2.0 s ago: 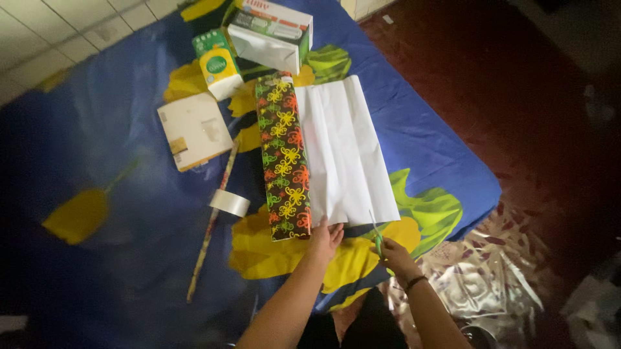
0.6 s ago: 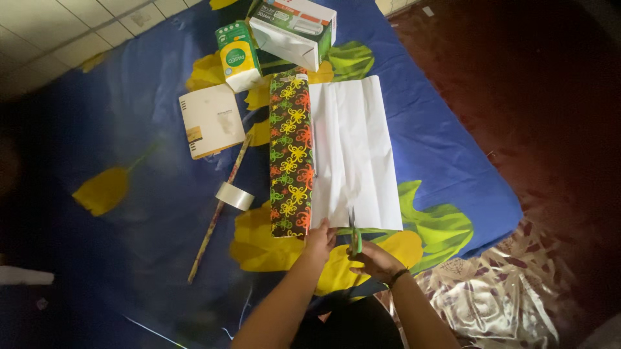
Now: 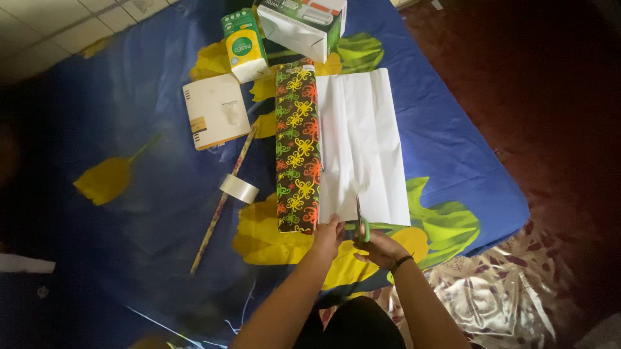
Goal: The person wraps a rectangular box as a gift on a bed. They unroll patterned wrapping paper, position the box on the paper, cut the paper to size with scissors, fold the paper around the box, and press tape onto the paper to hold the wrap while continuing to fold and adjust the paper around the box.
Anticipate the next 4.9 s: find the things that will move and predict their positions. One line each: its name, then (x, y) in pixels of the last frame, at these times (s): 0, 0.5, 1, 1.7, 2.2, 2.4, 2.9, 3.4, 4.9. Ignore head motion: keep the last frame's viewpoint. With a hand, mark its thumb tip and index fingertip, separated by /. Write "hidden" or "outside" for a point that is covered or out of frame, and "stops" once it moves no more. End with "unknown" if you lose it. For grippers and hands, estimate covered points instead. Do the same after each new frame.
black floral wrapping paper sheet with white back: (340, 150) (341, 149) (334, 158) (349, 167) (326, 151) (327, 148) (333, 143) (328, 156) (335, 132)
green-handled scissors: (361, 223) (369, 233) (404, 192) (401, 234) (339, 122) (326, 111) (336, 117) stops
left hand: (335, 216)/(338, 220) (335, 217)/(334, 219) (314, 223)/(312, 222) (266, 165)/(257, 161) (272, 185)/(259, 167) (282, 243)/(287, 207) (269, 207)/(271, 203) (240, 213)/(260, 203) (254, 172)/(256, 171)
right hand: (362, 227)/(355, 235) (371, 237)/(361, 240) (394, 201)/(407, 196) (394, 244)/(413, 235) (346, 120)/(345, 116) (326, 116)/(331, 110) (380, 164)/(369, 158) (425, 178)/(402, 171) (315, 167)/(316, 171)

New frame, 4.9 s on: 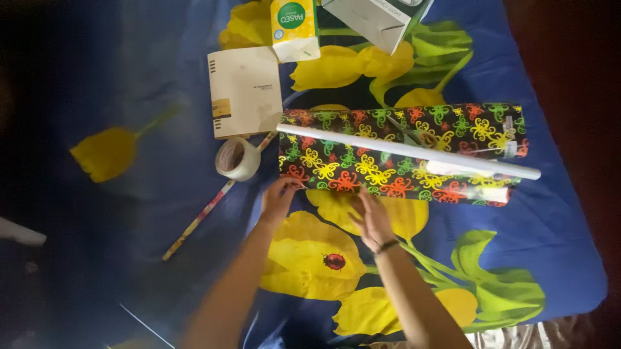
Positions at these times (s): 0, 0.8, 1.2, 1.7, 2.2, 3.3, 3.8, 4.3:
black floral wrapping paper sheet with white back: (400, 155) (399, 152) (399, 153) (399, 154) (400, 152) (395, 161) (395, 175) (410, 162)
left hand: (294, 187)/(296, 185) (315, 191)/(318, 193) (315, 196)/(317, 198) (322, 199)/(322, 199) (326, 198)/(327, 201) (360, 200)/(358, 198) (324, 207)/(321, 181) (319, 169)/(324, 158)
right hand: (367, 193)/(365, 194) (356, 189)/(353, 188) (347, 193)/(351, 195) (351, 195)/(348, 196) (372, 197)/(365, 195) (493, 191)/(499, 195) (479, 197)/(495, 175) (515, 187)/(513, 179)

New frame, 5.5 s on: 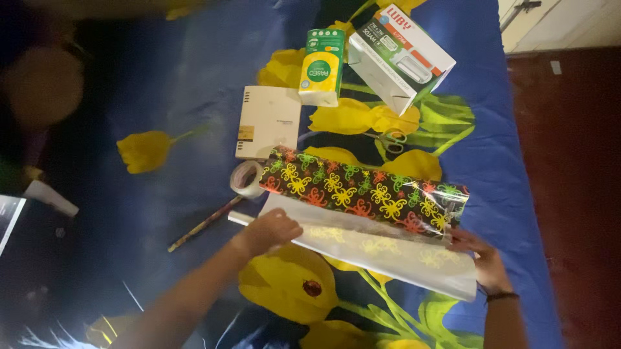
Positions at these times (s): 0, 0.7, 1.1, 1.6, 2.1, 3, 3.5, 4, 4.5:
black floral wrapping paper sheet with white back: (364, 218) (364, 218) (378, 209) (363, 207) (376, 227) (371, 228) (380, 230) (378, 217) (379, 222)
left hand: (290, 236)/(294, 233) (307, 202)/(313, 201) (321, 173)/(324, 167) (316, 203)/(319, 194) (365, 222)/(371, 171) (286, 203)/(297, 198) (300, 209)/(285, 186) (314, 214)/(288, 188) (318, 221)/(291, 197)
right hand: (453, 255)/(449, 246) (476, 257)/(509, 259) (395, 242)/(397, 250) (414, 238)/(404, 235) (442, 242)/(423, 229) (457, 214)/(477, 202) (462, 210)/(482, 204) (458, 190)/(479, 177) (453, 209)/(481, 187)

